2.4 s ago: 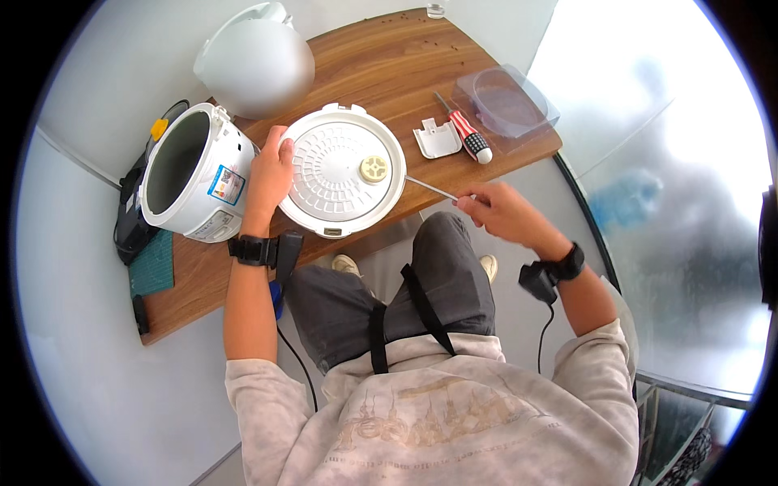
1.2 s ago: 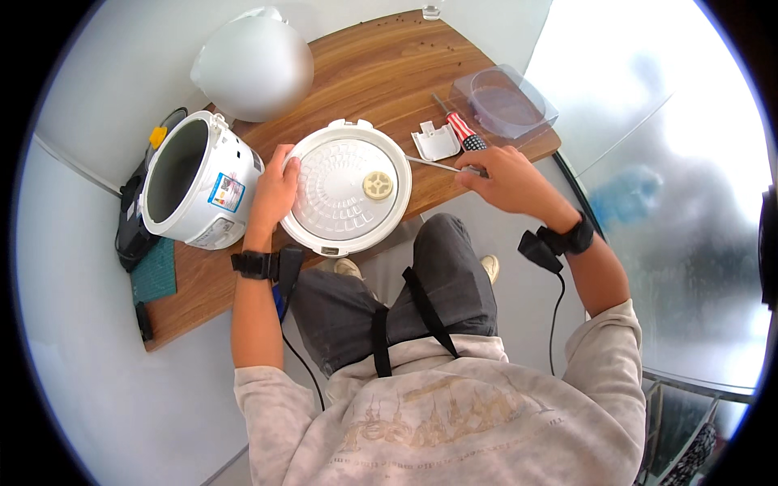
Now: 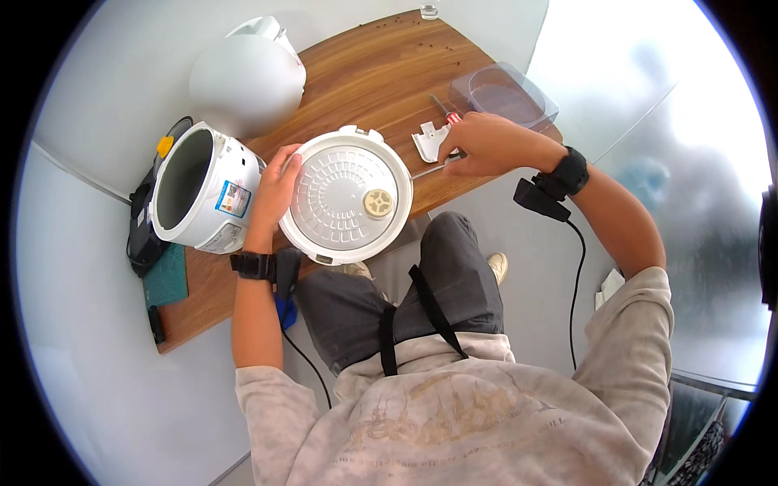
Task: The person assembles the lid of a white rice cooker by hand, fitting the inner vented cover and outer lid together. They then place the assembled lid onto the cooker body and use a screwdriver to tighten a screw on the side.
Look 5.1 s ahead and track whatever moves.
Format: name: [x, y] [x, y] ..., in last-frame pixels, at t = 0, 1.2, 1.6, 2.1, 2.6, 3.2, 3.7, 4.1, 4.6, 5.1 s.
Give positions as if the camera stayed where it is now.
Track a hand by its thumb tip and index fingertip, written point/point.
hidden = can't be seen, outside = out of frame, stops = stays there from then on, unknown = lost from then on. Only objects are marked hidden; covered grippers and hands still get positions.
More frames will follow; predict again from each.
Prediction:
round inner lid with embossed metal plate: [344, 196] [345, 196] [339, 193] [347, 186] [343, 191] [337, 194] [327, 192] [316, 148] [336, 91] [378, 60]
white plastic outer lid with handle: [348, 199] [355, 202] [347, 201] [346, 197] [341, 199] [338, 200] [357, 214] [340, 200] stops
gray-handled screwdriver: [452, 162] [481, 146] [419, 117] [386, 111] [384, 100] stops
left hand: [298, 156]/[305, 151] [298, 171]/[303, 166] [289, 181]/[297, 174] [284, 187]/[298, 170] [277, 183]/[296, 172] [270, 179]/[293, 164] [256, 179]/[293, 162] [265, 179]/[291, 166] [267, 179]/[293, 163] [286, 196]/[291, 184]
right hand: [449, 170]/[447, 161] [493, 151]/[494, 145] [428, 128]/[427, 121] [403, 113]/[399, 109] [400, 160]/[377, 159] [407, 186]/[396, 184] [384, 158]/[377, 152] [386, 114]/[385, 114] [432, 81]/[422, 95] [469, 75]/[466, 90]

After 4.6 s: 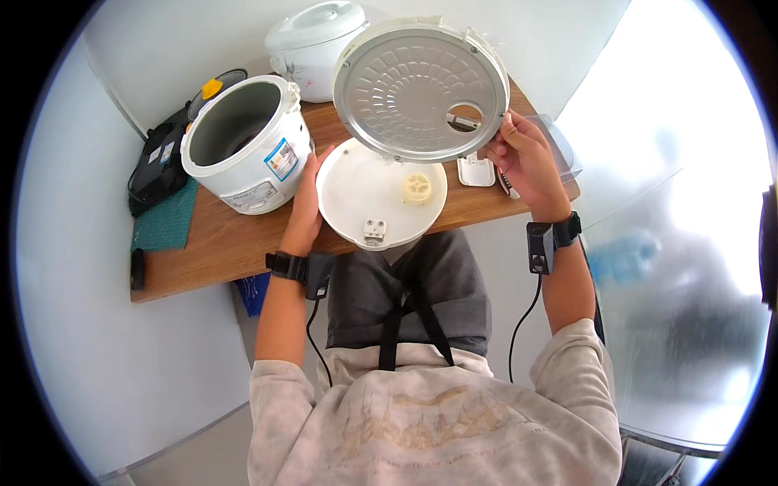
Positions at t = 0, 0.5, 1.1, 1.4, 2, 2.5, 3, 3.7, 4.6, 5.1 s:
round inner lid with embossed metal plate: [421, 92] [461, 80] [350, 228] [317, 263] [319, 269] [323, 268] [327, 267] [334, 241] [362, 214] [367, 209]
white plastic outer lid with handle: [382, 192] [383, 189] [365, 183] stops
left hand: [313, 152]/[338, 147] [331, 173]/[332, 166] [226, 240]/[271, 216] [231, 263]/[255, 248] [238, 268]/[263, 252] [243, 265]/[268, 253] [246, 262]/[273, 248] [252, 242]/[278, 229] [298, 240]/[307, 206] [335, 233]/[332, 199]
right hand: [504, 113]/[493, 122] [531, 118]/[525, 129] [445, 214]/[443, 223] [396, 214]/[394, 221] [360, 155]/[352, 151] [360, 155]/[354, 153] [367, 153]/[366, 152] [438, 197]/[434, 190] [453, 225]/[450, 217] [393, 267]/[389, 259]

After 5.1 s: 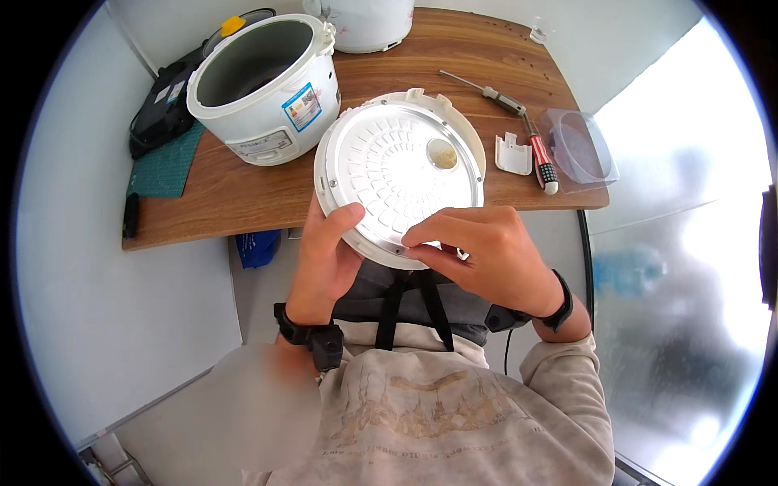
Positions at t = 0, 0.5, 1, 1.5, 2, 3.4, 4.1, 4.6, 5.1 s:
round inner lid with embossed metal plate: [399, 181] [403, 172] [401, 163] [404, 160] [395, 157] [389, 141] [441, 125] [426, 127] [325, 221]
left hand: [358, 204]/[356, 162] [327, 183]/[366, 159] [312, 177]/[361, 154] [310, 180]/[360, 155] [304, 177]/[350, 152] [308, 174]/[350, 143] [415, 186]/[404, 139] [385, 178]/[377, 133] [240, 265]/[256, 223]
right hand: [420, 254]/[417, 245] [422, 255]/[412, 249] [426, 244]/[433, 231] [426, 253]/[425, 241] [438, 232]/[436, 221] [423, 233]/[421, 213] [459, 227]/[448, 203] [456, 234]/[446, 207] [513, 145]/[512, 135]

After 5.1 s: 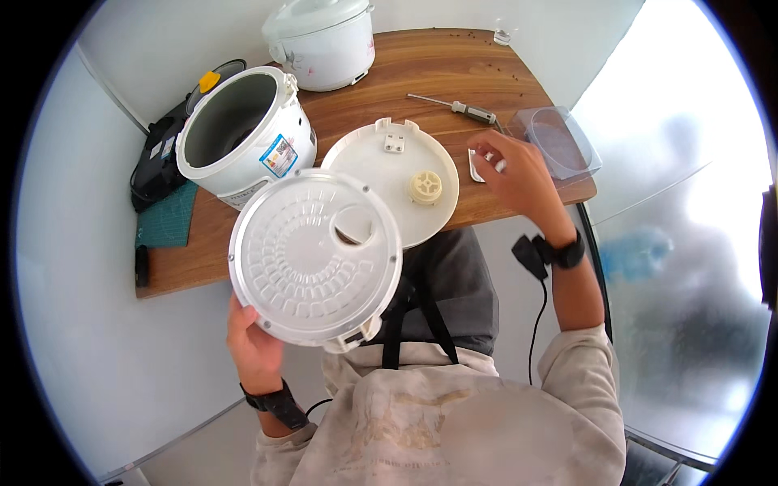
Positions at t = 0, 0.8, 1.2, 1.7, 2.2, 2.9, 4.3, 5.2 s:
round inner lid with embossed metal plate: [315, 258] [297, 268] [334, 250] [363, 184] [378, 182] [375, 178] [366, 170] [333, 244]
white plastic outer lid with handle: [395, 177] [401, 175] [414, 164] [461, 166] [461, 166] [461, 166] [461, 166] [410, 164]
left hand: [243, 305]/[254, 266] [221, 307]/[238, 281] [256, 283]/[270, 251] [286, 220]/[303, 191] [301, 205]/[320, 182] [299, 205]/[316, 183] [296, 215]/[308, 183] [245, 263]/[272, 238]
right hand: [479, 157]/[478, 147] [452, 138]/[441, 118] [454, 126]/[450, 115] [460, 224]/[463, 222] [407, 270]/[399, 267] [408, 269]/[420, 253] [414, 252]/[442, 233] [463, 185]/[478, 162]

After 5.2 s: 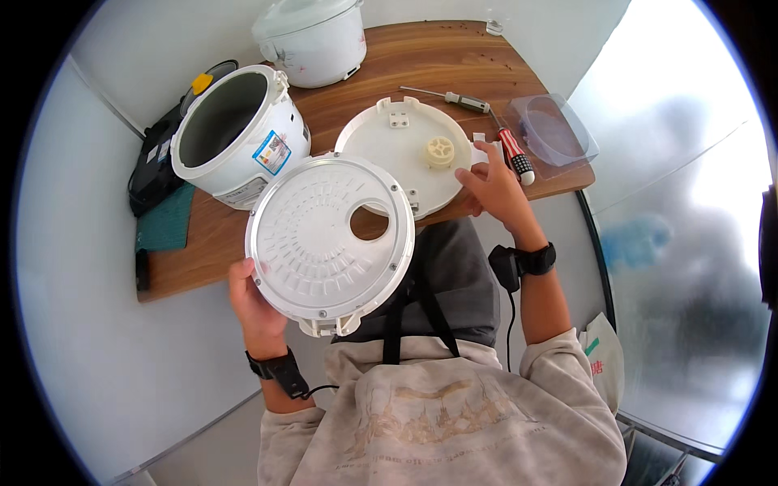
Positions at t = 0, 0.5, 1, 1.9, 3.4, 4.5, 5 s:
round inner lid with embossed metal plate: [329, 238] [326, 245] [376, 224] [393, 289] [376, 258] [394, 232] [386, 191]
white plastic outer lid with handle: [405, 156] [422, 139] [429, 106] [383, 193] [394, 172] [393, 151] [384, 128]
left hand: [242, 259]/[269, 234] [238, 251]/[264, 238] [285, 207]/[321, 190] [295, 201]/[326, 179] [283, 168]/[325, 149] [312, 152]/[334, 147] [327, 127]/[340, 124]
right hand: [459, 175]/[474, 151] [480, 163]/[477, 142] [490, 144]/[507, 105] [461, 179]/[447, 144] [467, 132]/[459, 113] [467, 108]/[455, 100] [441, 99]/[435, 95]

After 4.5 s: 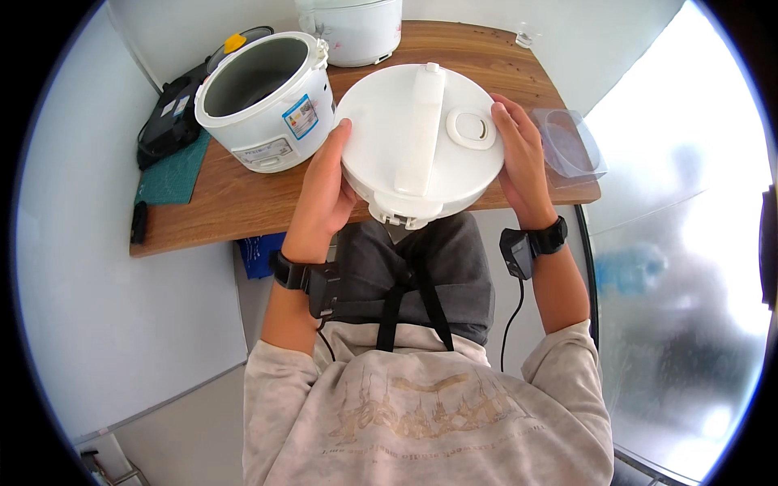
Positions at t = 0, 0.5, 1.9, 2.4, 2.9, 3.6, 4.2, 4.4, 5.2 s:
round inner lid with embossed metal plate: [410, 213] [405, 174] [402, 183] [407, 185] stops
white plastic outer lid with handle: [421, 135] [411, 113] [409, 121] [413, 124] [410, 128] stops
left hand: [345, 120]/[362, 122] [358, 102]/[369, 103] [365, 117]/[362, 114] [365, 117]/[365, 113] [368, 122]/[365, 124] [368, 130]/[348, 142] [366, 133]/[340, 121] [367, 143]/[347, 124] [375, 149]/[368, 134]
right hand: [497, 106]/[484, 98] [471, 95]/[464, 91] [471, 100]/[458, 99] [474, 103]/[463, 105] [469, 106]/[461, 107] [462, 102]/[457, 103] [460, 106]/[456, 104] [461, 107]/[457, 105] [465, 112]/[459, 106]

